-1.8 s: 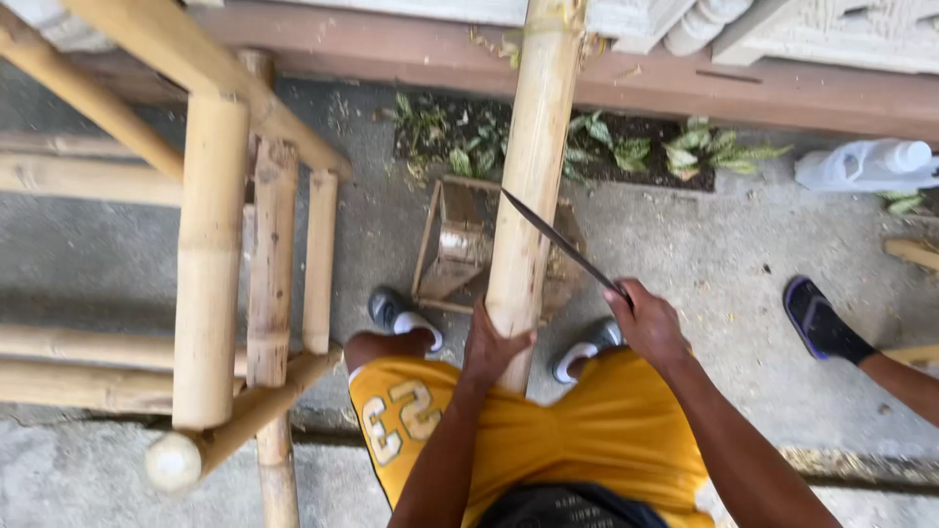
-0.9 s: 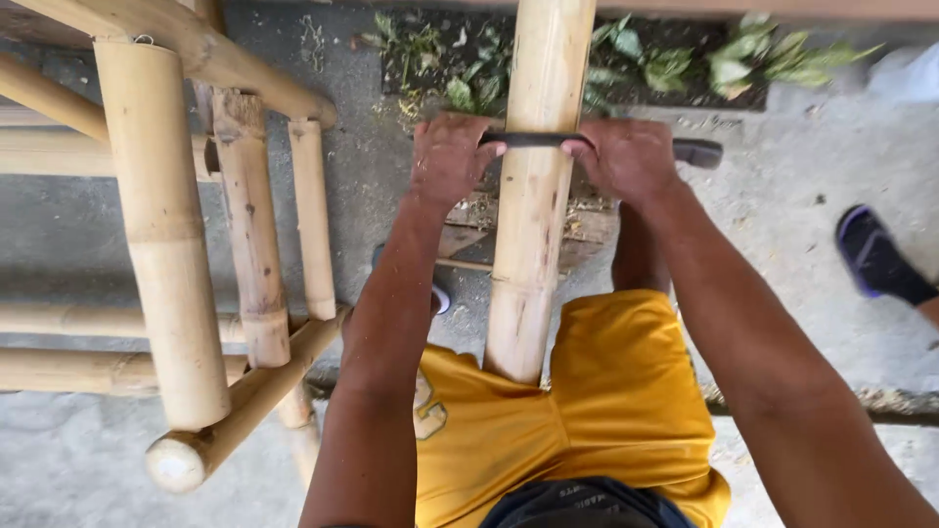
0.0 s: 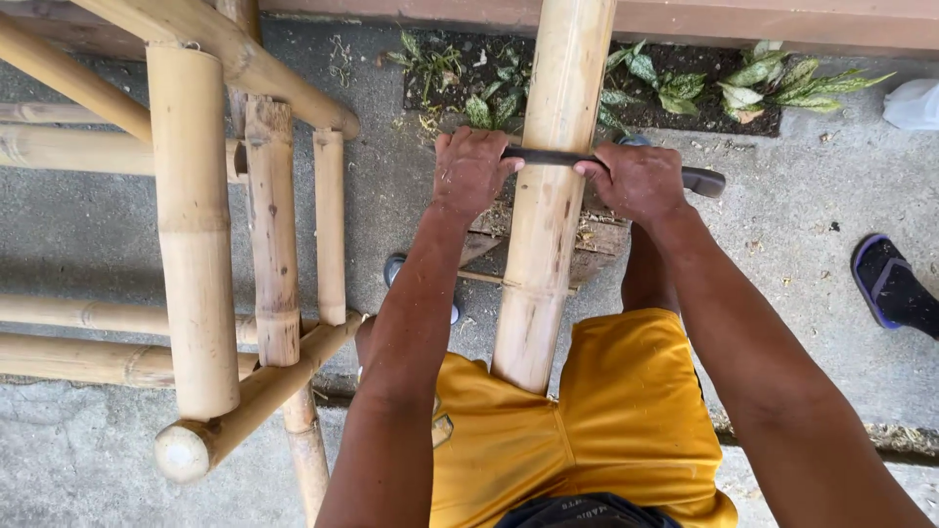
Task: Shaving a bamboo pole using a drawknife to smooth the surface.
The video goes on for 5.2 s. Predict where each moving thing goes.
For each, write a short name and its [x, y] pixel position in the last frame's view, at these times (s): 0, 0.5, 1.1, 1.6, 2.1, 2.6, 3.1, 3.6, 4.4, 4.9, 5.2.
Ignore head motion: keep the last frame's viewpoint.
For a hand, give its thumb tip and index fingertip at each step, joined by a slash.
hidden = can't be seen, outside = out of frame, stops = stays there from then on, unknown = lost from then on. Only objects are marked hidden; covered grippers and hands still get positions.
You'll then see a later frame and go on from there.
long dark-bladed knife: [572, 160] [568, 222] [573, 155] [573, 172] [568, 204] [579, 173] [562, 137] [557, 219] [570, 118] [562, 191] [546, 261]
left hand: [521, 166]/[505, 154] [519, 224]/[498, 217] [522, 162]/[504, 156] [524, 172]/[506, 165] [523, 205]/[500, 203] [535, 174]/[508, 170] [524, 144]/[503, 131] [519, 223]/[497, 216] [533, 129]/[509, 120] [523, 195]/[499, 186] [509, 266]/[493, 246]
right hand: [574, 169]/[602, 170] [572, 226]/[597, 235] [572, 160]/[599, 171] [574, 171]/[605, 181] [569, 209]/[599, 221] [584, 179]/[610, 195] [571, 142]/[599, 148] [568, 227]/[599, 239] [582, 124]/[616, 140] [569, 194]/[599, 209] [560, 272]/[589, 284]

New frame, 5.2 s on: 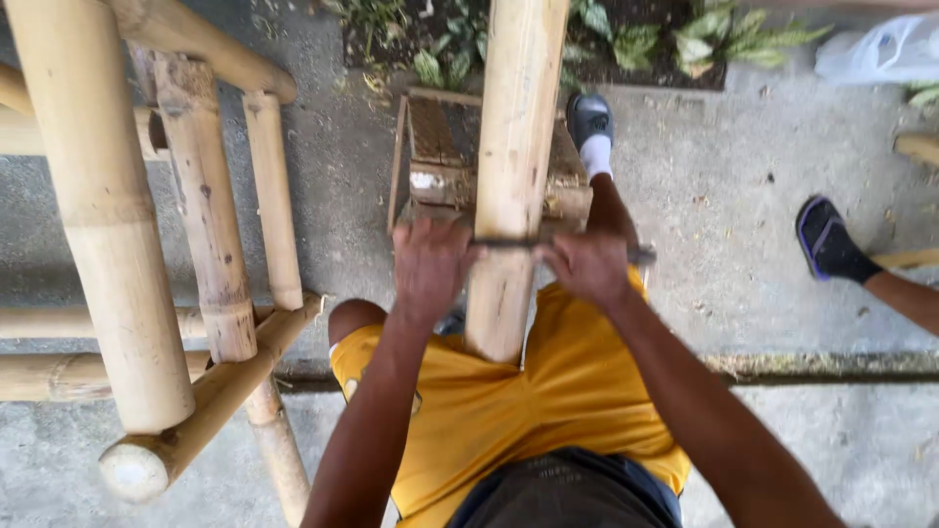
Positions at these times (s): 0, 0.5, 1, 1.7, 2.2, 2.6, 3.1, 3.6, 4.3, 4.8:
long dark-bladed knife: [525, 243] [545, 95] [536, 120] [517, 256] [529, 94] [525, 93] [516, 241] [535, 104] [529, 113] [535, 147]
left hand: [488, 252]/[469, 232] [513, 102]/[490, 90] [506, 126]/[482, 112] [482, 263]/[462, 256] [500, 102]/[478, 86] [501, 103]/[480, 79] [485, 249]/[467, 238] [501, 111]/[478, 103] [496, 116]/[471, 108] [502, 148]/[477, 143]
right hand: [538, 253]/[567, 263] [568, 104]/[597, 120] [554, 129]/[583, 141] [529, 262]/[555, 268] [554, 104]/[579, 120] [547, 103]/[570, 118] [534, 249]/[558, 256] [556, 120]/[581, 134] [547, 123]/[575, 137] [550, 154]/[577, 169]

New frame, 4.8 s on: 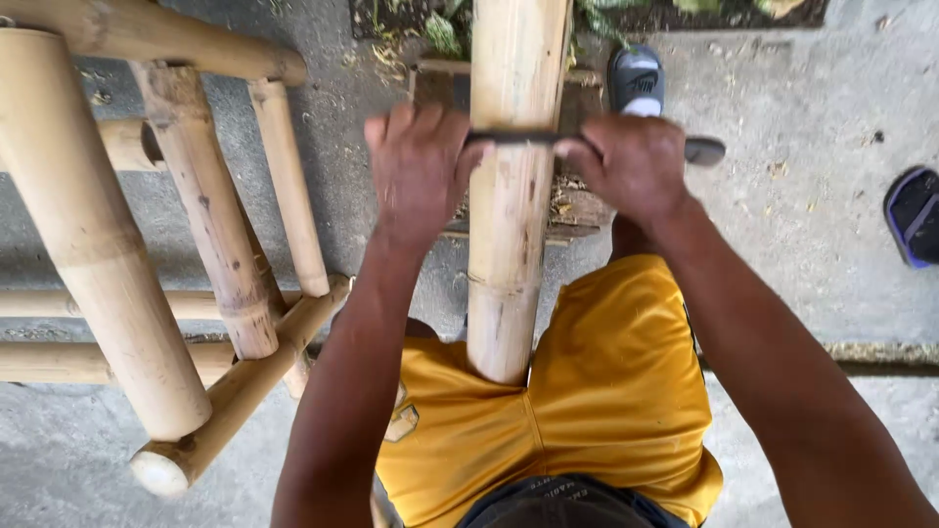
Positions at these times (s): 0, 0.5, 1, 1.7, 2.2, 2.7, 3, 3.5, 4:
long dark-bladed knife: [540, 138] [530, 40] [539, 180] [551, 207] [551, 213] [543, 30] [545, 98] [544, 197] [538, 284]
left hand: [496, 145]/[466, 140] [493, 46]/outside [502, 193]/[473, 184] [505, 220]/[479, 212] [511, 227]/[485, 219] [504, 42]/[467, 13] [512, 117]/[481, 100] [509, 216]/[486, 205] [507, 298]/[484, 297]
right hand: [559, 146]/[596, 157] [573, 65]/[613, 72] [565, 190]/[600, 199] [570, 210]/[594, 206] [576, 225]/[605, 230] [575, 47]/[608, 60] [573, 110]/[602, 126] [568, 206]/[596, 210] [560, 287]/[586, 285]

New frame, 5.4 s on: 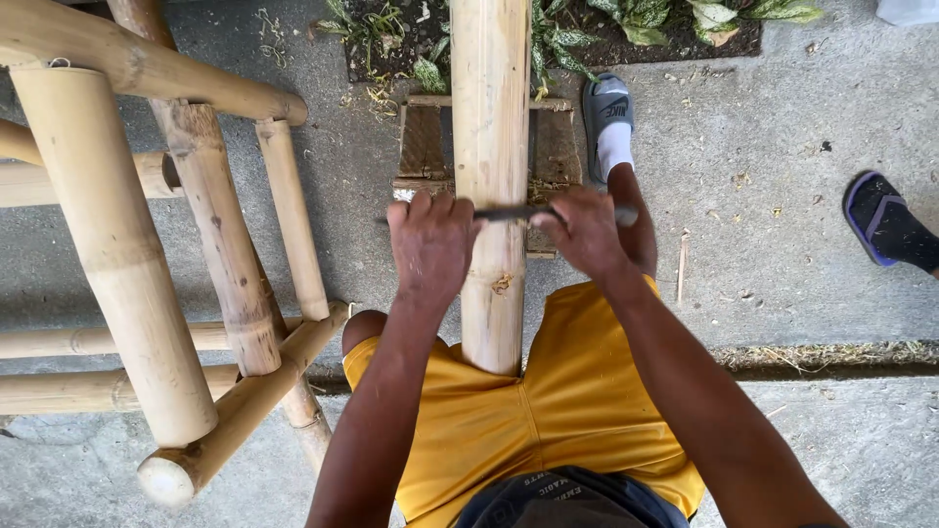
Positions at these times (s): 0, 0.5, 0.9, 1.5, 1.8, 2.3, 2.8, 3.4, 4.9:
long dark-bladed knife: [509, 214] [516, 144] [502, 59] [517, 273] [513, 185] [511, 193] [518, 200] [519, 314] [517, 242]
left hand: [483, 225]/[462, 222] [481, 156]/[456, 152] [476, 71]/[448, 50] [492, 275]/[475, 271] [486, 200]/[463, 196] [483, 203]/[461, 192] [492, 208]/[473, 199] [478, 331]/[459, 328] [480, 252]/[455, 246]
right hand: [529, 220]/[555, 228] [538, 148]/[565, 165] [530, 73]/[557, 86] [541, 269]/[565, 281] [539, 191]/[558, 198] [534, 203]/[551, 211] [540, 212]/[561, 216] [535, 317]/[563, 317] [529, 249]/[554, 248]

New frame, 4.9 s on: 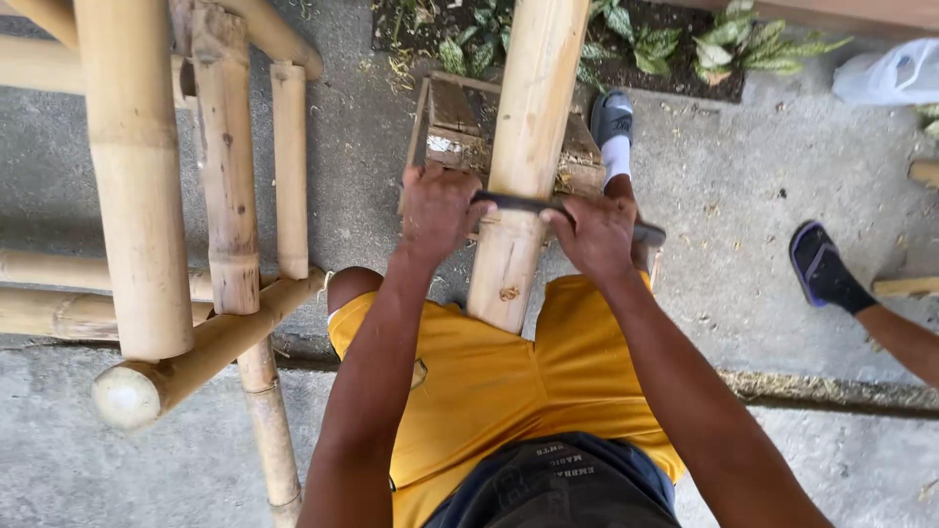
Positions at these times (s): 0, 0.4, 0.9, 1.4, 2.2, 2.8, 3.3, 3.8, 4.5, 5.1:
long dark-bladed knife: [531, 205] [529, 209] [540, 215] [541, 210] [536, 194] [561, 262] [744, 275] [662, 230] [672, 310] [594, 349]
thick pale bamboo pole: [540, 76] [540, 76] [540, 76] [540, 76] [540, 76] [540, 76] [557, 22] [552, 46] [561, 43] [553, 61]
left hand: [497, 210]/[473, 202] [494, 215]/[474, 204] [513, 210]/[503, 208] [508, 199]/[502, 205] [502, 191]/[493, 191] [520, 269]/[504, 241] [548, 255]/[519, 229] [533, 253]/[513, 228] [585, 219]/[502, 184] [511, 340]/[528, 295]
right hand: [542, 213]/[562, 218] [545, 218]/[564, 221] [557, 228]/[574, 240] [563, 225]/[575, 230] [557, 205]/[580, 221] [582, 271]/[600, 271] [727, 300]/[734, 306] [666, 254]/[679, 276] [659, 340]/[670, 355] [600, 357]/[613, 353]

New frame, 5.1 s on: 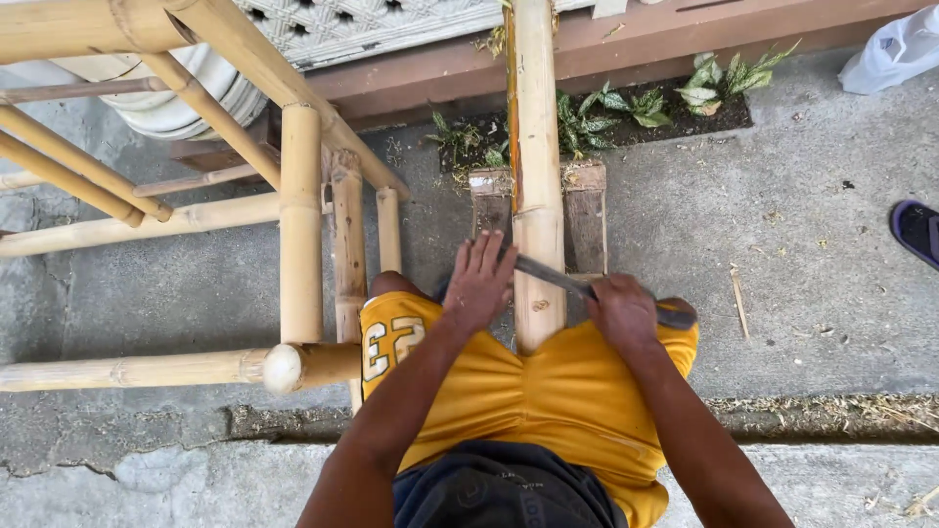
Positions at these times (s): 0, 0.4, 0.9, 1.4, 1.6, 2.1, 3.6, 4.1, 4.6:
long dark-bladed knife: [580, 287] [553, 280] [542, 223] [532, 254] [516, 166] [522, 277] hidden hidden [520, 262]
left hand: [511, 289]/[512, 243] [479, 289]/[475, 274] [470, 230]/[465, 223] [456, 255]/[445, 256] [447, 169]/[446, 161] [457, 277]/[449, 277] unknown
right hand: [590, 299]/[601, 294] [593, 292]/[597, 261] [590, 216]/[593, 208] [591, 240]/[605, 248] [560, 147]/[578, 157] [565, 254]/[584, 267] unknown

